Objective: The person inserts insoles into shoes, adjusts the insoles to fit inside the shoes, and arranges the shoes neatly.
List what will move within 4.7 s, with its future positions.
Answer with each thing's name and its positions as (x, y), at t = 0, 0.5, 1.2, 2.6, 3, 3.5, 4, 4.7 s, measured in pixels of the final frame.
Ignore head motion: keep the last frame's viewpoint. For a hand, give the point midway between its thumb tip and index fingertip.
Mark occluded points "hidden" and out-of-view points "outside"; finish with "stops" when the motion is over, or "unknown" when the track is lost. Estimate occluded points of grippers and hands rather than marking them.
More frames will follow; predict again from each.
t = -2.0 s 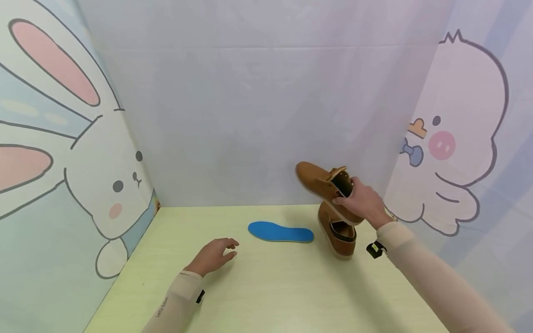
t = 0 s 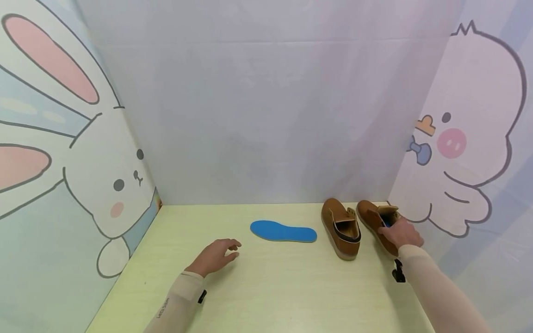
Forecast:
left hand: (238, 255) (241, 255) (244, 255) (255, 245) (257, 247) (255, 250) (253, 250) (247, 249)
right hand: (394, 232) (393, 230) (393, 229) (352, 203) (348, 213) (344, 222) (345, 223) (342, 219)

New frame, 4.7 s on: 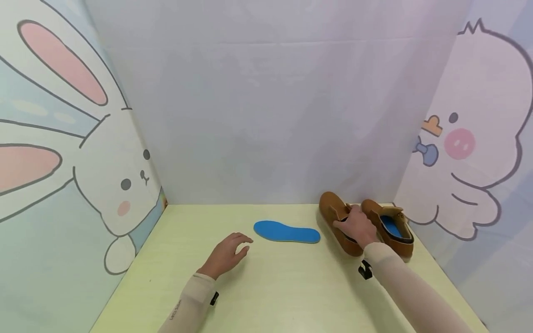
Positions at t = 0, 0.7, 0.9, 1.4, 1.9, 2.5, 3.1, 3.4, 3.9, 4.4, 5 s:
brown leather shoe: (341, 224) (301, 232) (292, 240) (284, 256) (284, 255) (282, 253) stops
left hand: (250, 249) (252, 248) (251, 248) (249, 249) (252, 249) (262, 247) (275, 248) (279, 251) (280, 256) (274, 247) (256, 242)
right hand: (346, 220) (306, 228) (297, 236) (285, 251) (284, 251) (278, 246) (286, 249) (286, 251) (287, 255) stops

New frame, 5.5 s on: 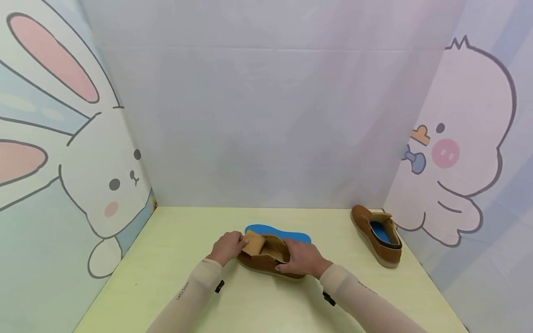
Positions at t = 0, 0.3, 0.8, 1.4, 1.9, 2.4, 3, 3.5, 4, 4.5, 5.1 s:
blue insole: (278, 233) (278, 233) (278, 233) (278, 233) (278, 233) (278, 233) (278, 233) (278, 233) (277, 226) (294, 228) (306, 233)
left hand: (243, 248) (243, 249) (244, 249) (261, 254) (263, 255) (265, 257) stops
right hand: (279, 260) (279, 260) (279, 258) (277, 256) (276, 246) (279, 240) (282, 253) (280, 233) (288, 243) (305, 245) (314, 241)

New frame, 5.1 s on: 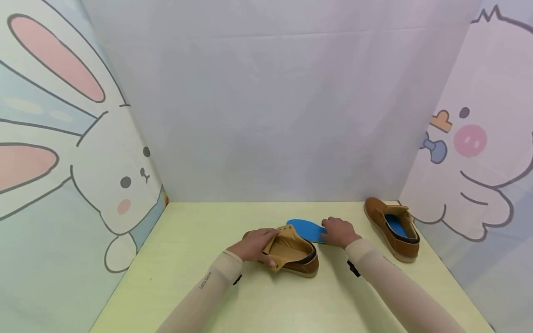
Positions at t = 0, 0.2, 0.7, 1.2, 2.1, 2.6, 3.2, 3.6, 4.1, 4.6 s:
blue insole: (316, 233) (316, 232) (318, 230) (320, 228) (314, 220) (309, 240) (298, 241) (292, 238) (289, 240) (286, 243)
right hand: (326, 236) (321, 236) (321, 240) (322, 238) (323, 230) (317, 243) (306, 247) (301, 248) (296, 249) (290, 250)

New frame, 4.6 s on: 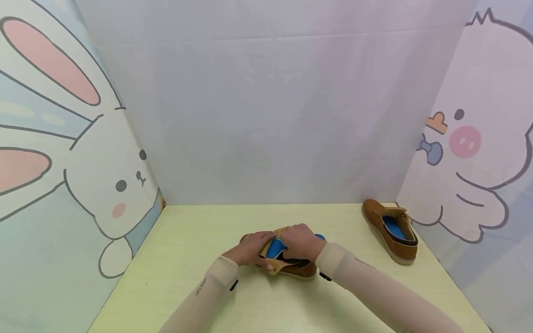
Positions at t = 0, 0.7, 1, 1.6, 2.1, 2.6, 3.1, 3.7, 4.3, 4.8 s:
blue insole: (281, 247) (273, 248) (272, 250) (303, 245) (303, 246) (270, 254) (276, 252) (278, 253) stops
right hand: (287, 253) (277, 252) (275, 253) (270, 254) (270, 256) (273, 257) (287, 269) (294, 268) stops

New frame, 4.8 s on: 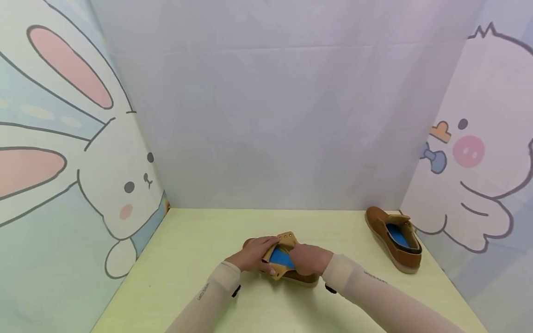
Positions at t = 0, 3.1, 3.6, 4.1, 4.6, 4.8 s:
left hand: (278, 259) (279, 259) (279, 260) (277, 258) (275, 255) (268, 250)

